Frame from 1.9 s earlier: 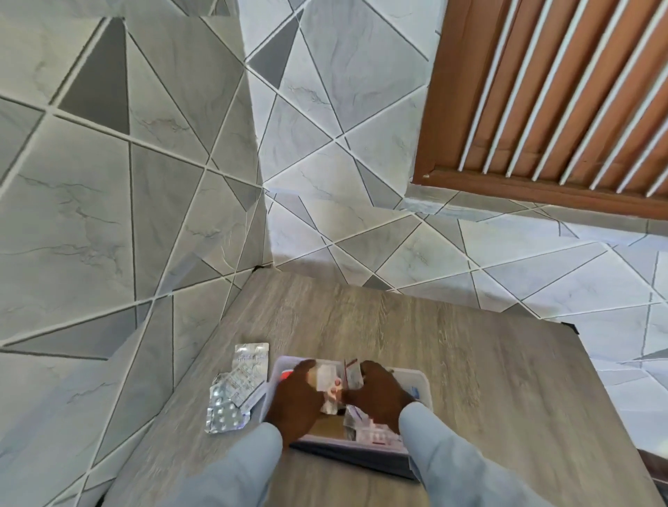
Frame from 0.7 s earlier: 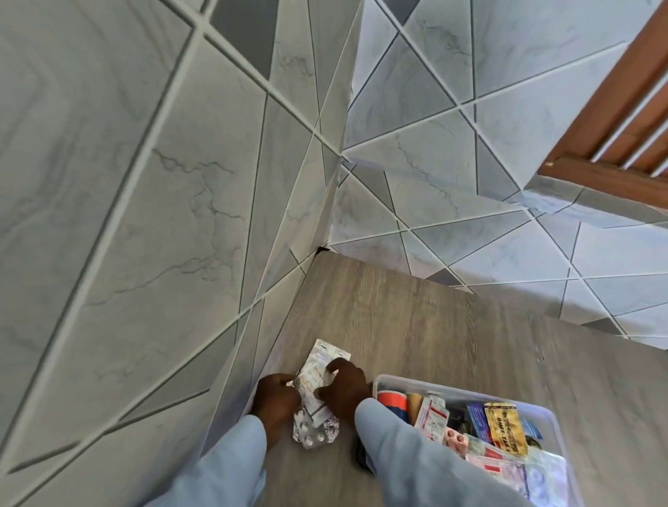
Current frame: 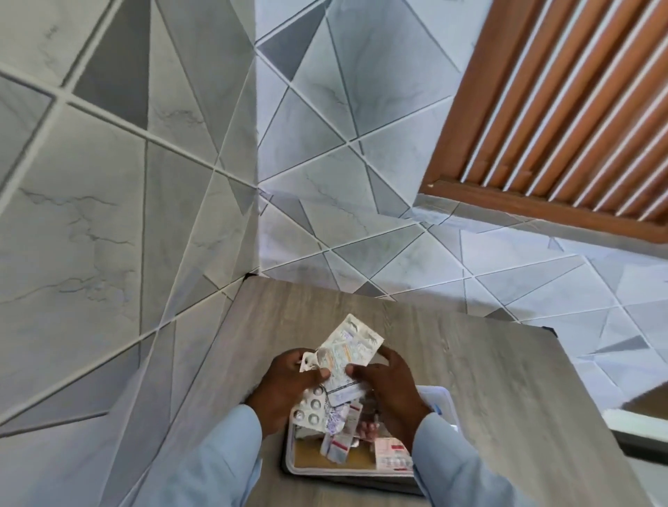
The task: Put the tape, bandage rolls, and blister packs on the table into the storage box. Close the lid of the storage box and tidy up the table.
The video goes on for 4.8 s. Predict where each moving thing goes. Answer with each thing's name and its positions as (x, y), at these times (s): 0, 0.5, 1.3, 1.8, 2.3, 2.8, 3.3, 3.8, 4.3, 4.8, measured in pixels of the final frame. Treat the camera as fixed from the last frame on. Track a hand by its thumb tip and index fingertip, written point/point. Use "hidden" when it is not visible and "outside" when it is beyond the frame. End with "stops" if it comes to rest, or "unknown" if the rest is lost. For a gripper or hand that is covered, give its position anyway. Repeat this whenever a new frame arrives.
bunch of silver and white blister packs: (336, 374) (394, 391) (354, 418) (352, 423) (359, 418) (346, 440) (372, 444) (392, 443) stops
clear plastic storage box: (371, 439) (371, 439) (371, 439) (371, 439) (371, 439) (371, 439) (371, 439) (383, 434) (411, 432) (443, 426)
dark grey box lid: (360, 484) (360, 484) (360, 484) (360, 484) (360, 484) (360, 484) (360, 484) (360, 484) (360, 484) (336, 438)
left hand: (329, 379)/(325, 364) (348, 392)/(350, 370) (331, 393)/(328, 385) (316, 401)/(320, 390) (318, 384)/(323, 378) (320, 423)/(317, 407) (358, 457)/(349, 430) (302, 390)/(297, 379) (289, 442)/(294, 437) (296, 407)/(290, 404)
right hand: (342, 373)/(358, 350) (433, 373)/(427, 364) (358, 454)/(342, 427) (356, 465)/(352, 433) (375, 404)/(376, 375) (353, 445)/(355, 422) (426, 428)/(434, 402) (462, 422)/(467, 416) (485, 428)/(475, 434) (518, 432)/(506, 446)

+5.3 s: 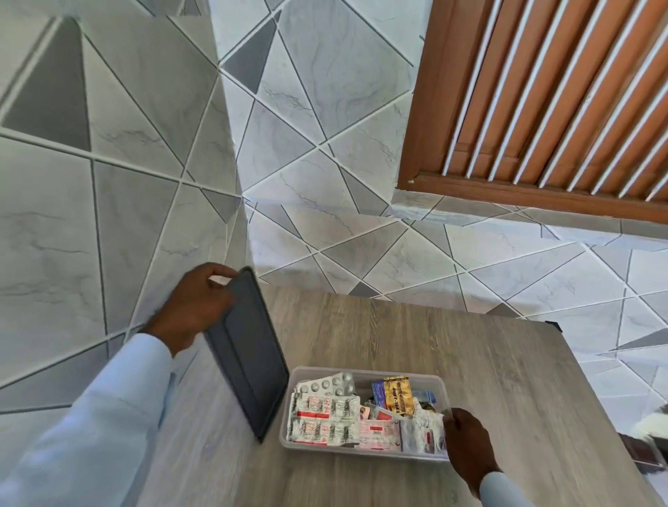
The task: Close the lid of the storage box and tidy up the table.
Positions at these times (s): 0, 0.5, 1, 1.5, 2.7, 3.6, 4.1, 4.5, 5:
clear plastic storage box: (367, 415) (367, 449) (367, 449) hidden hidden hidden hidden hidden hidden
dark grey box lid: (246, 353) (307, 400) (347, 404) (350, 399) (360, 390) (351, 381) (355, 382) (352, 357) (340, 357)
left hand: (234, 297)/(238, 277) (397, 386)/(382, 336) (273, 389)/(259, 382) (273, 396)/(275, 406) (281, 387)/(278, 359) (295, 392)/(282, 363) (361, 415)/(354, 384) (360, 409)/(358, 377) (313, 399)/(306, 365)
right hand: (448, 418)/(438, 427) (387, 345)/(363, 357) (428, 387)/(421, 386) (432, 393)/(430, 388) (431, 404)/(434, 380) (395, 404)/(413, 373) (370, 409)/(386, 387) (371, 407)/(381, 381) (379, 397)/(401, 374)

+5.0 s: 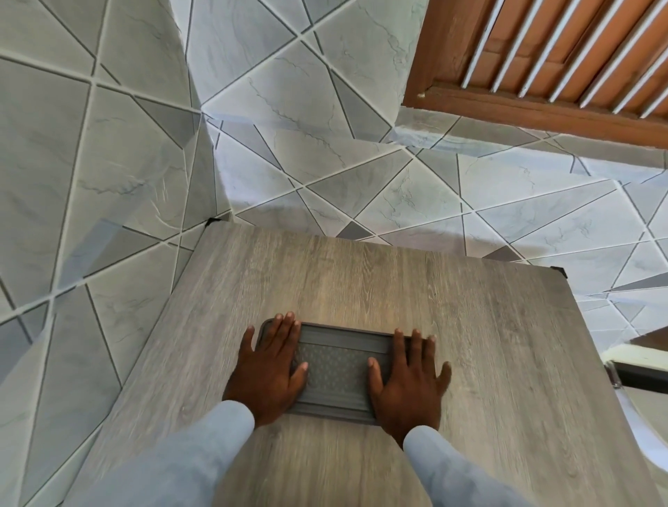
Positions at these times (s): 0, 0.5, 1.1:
left hand: (299, 363)/(291, 324) (307, 366)/(293, 321) (305, 380)/(291, 337)
right hand: (374, 360)/(399, 333) (384, 373)/(412, 335) (399, 384)/(419, 346)

